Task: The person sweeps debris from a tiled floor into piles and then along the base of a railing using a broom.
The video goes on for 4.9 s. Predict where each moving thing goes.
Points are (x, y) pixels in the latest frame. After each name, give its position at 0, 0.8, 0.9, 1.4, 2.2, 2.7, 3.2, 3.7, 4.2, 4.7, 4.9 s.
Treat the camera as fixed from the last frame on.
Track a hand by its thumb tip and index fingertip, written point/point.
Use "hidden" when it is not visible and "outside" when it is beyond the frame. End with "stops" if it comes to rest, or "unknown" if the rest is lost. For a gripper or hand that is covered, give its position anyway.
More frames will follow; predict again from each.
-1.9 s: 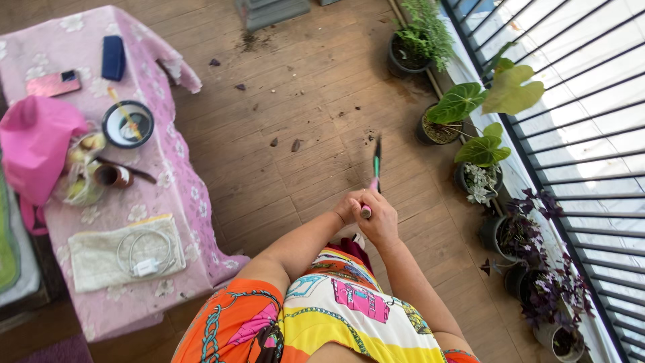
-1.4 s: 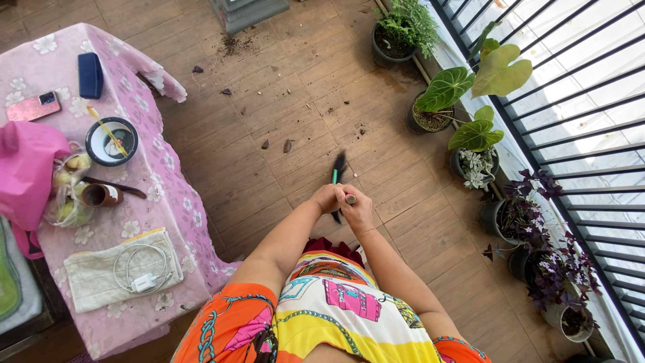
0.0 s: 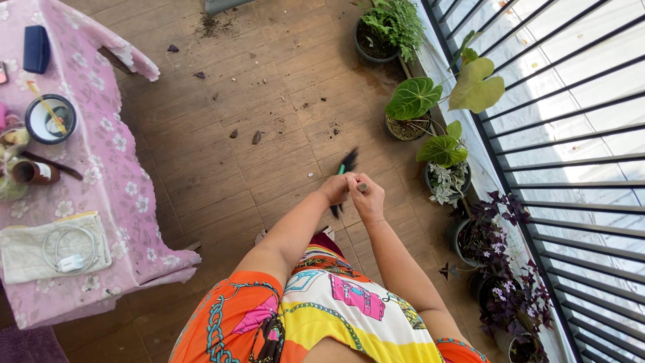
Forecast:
broom with pink handle and green head: (344, 174) (399, 165) (398, 165) (352, 123) (329, 40) (368, 49) (332, 16) (396, 15) outside outside outside
left hand: (353, 189)/(360, 183) (405, 177)/(410, 170) (405, 178)/(405, 173) (358, 135)/(355, 132) (350, 73)/(354, 70) (376, 73)/(375, 73) (368, 48)/(369, 43) (399, 53)/(402, 52) (364, 32)/(367, 29) outside outside
right hand: (350, 178)/(353, 182) (399, 162)/(405, 164) (391, 161)/(397, 163) (342, 111)/(346, 115) (346, 56)/(348, 58) (366, 60)/(369, 58) (383, 32)/(382, 32) (391, 36)/(391, 31) (357, 19)/(356, 12) outside outside

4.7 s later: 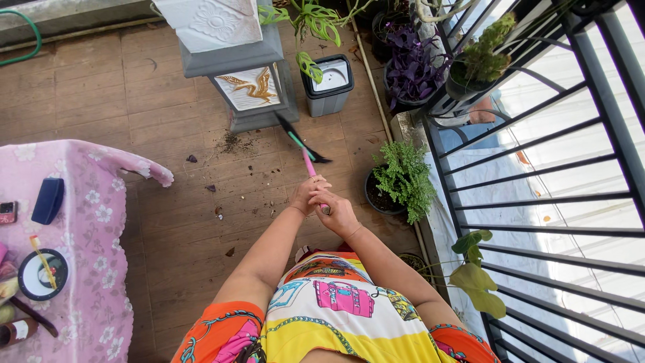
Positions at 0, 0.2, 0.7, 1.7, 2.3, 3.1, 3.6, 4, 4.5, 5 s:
broom with pink handle and green head: (307, 161) (342, 140) (378, 141) (371, 151) (307, 159) (373, 139) (344, 141) (280, 137) (252, 129) (343, 160)
left hand: (325, 192)/(329, 187) (345, 171)/(350, 168) (387, 172)/(386, 172) (385, 164)/(384, 158) (349, 165)/(348, 161) (388, 153)/(384, 152) (338, 149)/(336, 145) (294, 153)/(289, 153) (291, 135)/(289, 134) (346, 154)/(342, 147)
right hand: (316, 205)/(313, 201) (334, 186)/(330, 179) (378, 177)/(374, 172) (377, 161)/(382, 157) (362, 164)/(365, 164) (381, 154)/(385, 150) (321, 159)/(325, 153) (275, 151)/(278, 146) (290, 136)/(293, 131) (337, 150)/(340, 145)

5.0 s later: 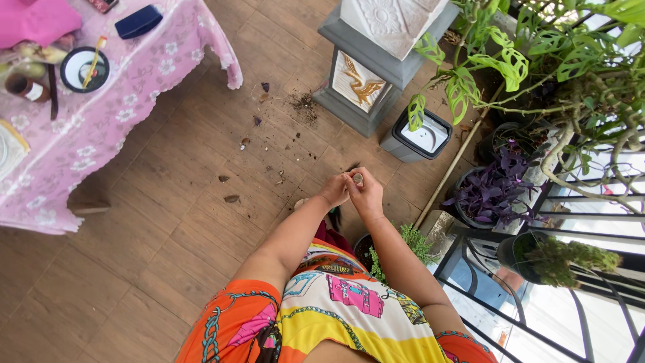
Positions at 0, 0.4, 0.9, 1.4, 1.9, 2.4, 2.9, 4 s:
broom with pink handle and green head: (345, 188) (301, 174) (252, 294) (274, 279) (246, 264) (216, 353) (239, 270) (167, 288)
left hand: (355, 185)/(358, 177) (336, 190)/(335, 188) (296, 250)/(293, 242) (301, 244)/(300, 244) (276, 273)/(273, 271) (247, 302)/(243, 302) (272, 226)/(277, 231) (214, 244)/(215, 242)
right hand: (345, 176)/(351, 175) (336, 203)/(340, 202) (295, 235)/(302, 246) (279, 255)/(293, 261) (247, 340)/(261, 330) (235, 311)/(240, 315) (261, 228)/(265, 233) (202, 243)/(207, 251)

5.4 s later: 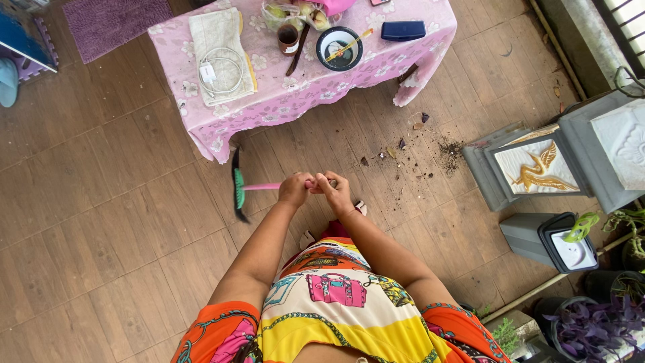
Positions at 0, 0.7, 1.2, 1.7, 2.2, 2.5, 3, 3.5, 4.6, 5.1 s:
broom with pink handle and green head: (258, 187) (369, 141) (357, 130) (308, 125) (384, 108) (327, 105) (288, 110) (378, 84) (295, 187) (360, 173)
left hand: (309, 182)/(311, 183) (408, 161)/(405, 167) (401, 147)/(400, 153) (349, 150)/(353, 153) (414, 153)/(412, 154) (372, 134)/(372, 137) (333, 127)/(337, 127) (404, 130)/(404, 134) (336, 191)/(337, 192) (381, 190)/(381, 190)
right hand: (320, 175)/(318, 185) (412, 154)/(408, 162) (413, 137)/(407, 145) (364, 149)/(360, 148) (413, 151)/(419, 143) (378, 134)/(373, 130) (341, 120)/(336, 119) (408, 123)/(407, 121) (343, 188)/(340, 186) (377, 196)/(378, 194)

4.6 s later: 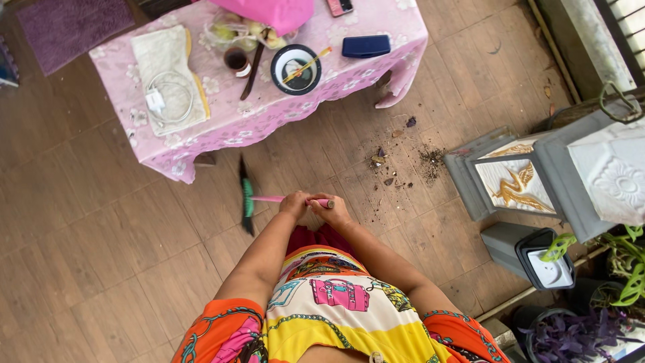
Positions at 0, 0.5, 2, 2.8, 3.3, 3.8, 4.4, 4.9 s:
broom with pink handle and green head: (265, 199) (328, 187) (400, 228) (396, 293) (457, 230) (401, 271) (453, 228) (357, 242)
left hand: (310, 200)/(312, 201) (354, 202)/(353, 202) (424, 241)/(422, 241) (431, 268)/(435, 262) (464, 241)/(463, 243) (441, 261)/(438, 260) (463, 242)/(457, 243) (412, 240)/(407, 240)
right hand: (312, 202)/(310, 199) (341, 215)/(343, 212) (428, 268)/(424, 259) (449, 293)/(444, 285) (477, 281)/(474, 274) (468, 295)/(460, 288) (473, 280)/(471, 273) (426, 256)/(420, 248)

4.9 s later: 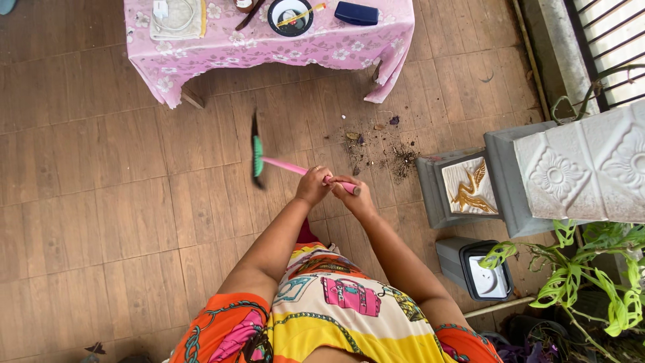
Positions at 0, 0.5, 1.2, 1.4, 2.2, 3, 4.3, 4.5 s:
broom with pink handle and green head: (281, 164) (295, 156) (350, 107) (324, 104) (314, 93) (443, 78) (437, 67) (456, 30)
left hand: (333, 182)/(328, 180) (331, 169)/(333, 163) (350, 132)/(355, 135) (339, 144)/(336, 143) (353, 119)/(355, 118) (446, 123)/(447, 121) (441, 108)/(438, 109) (448, 95)/(445, 92)
right hand: (336, 189)/(333, 182) (331, 161)/(330, 159) (325, 150)/(324, 144) (319, 142)/(320, 137) (354, 117)/(352, 114) (437, 106)/(439, 105) (437, 92)/(441, 89) (436, 80)/(442, 76)

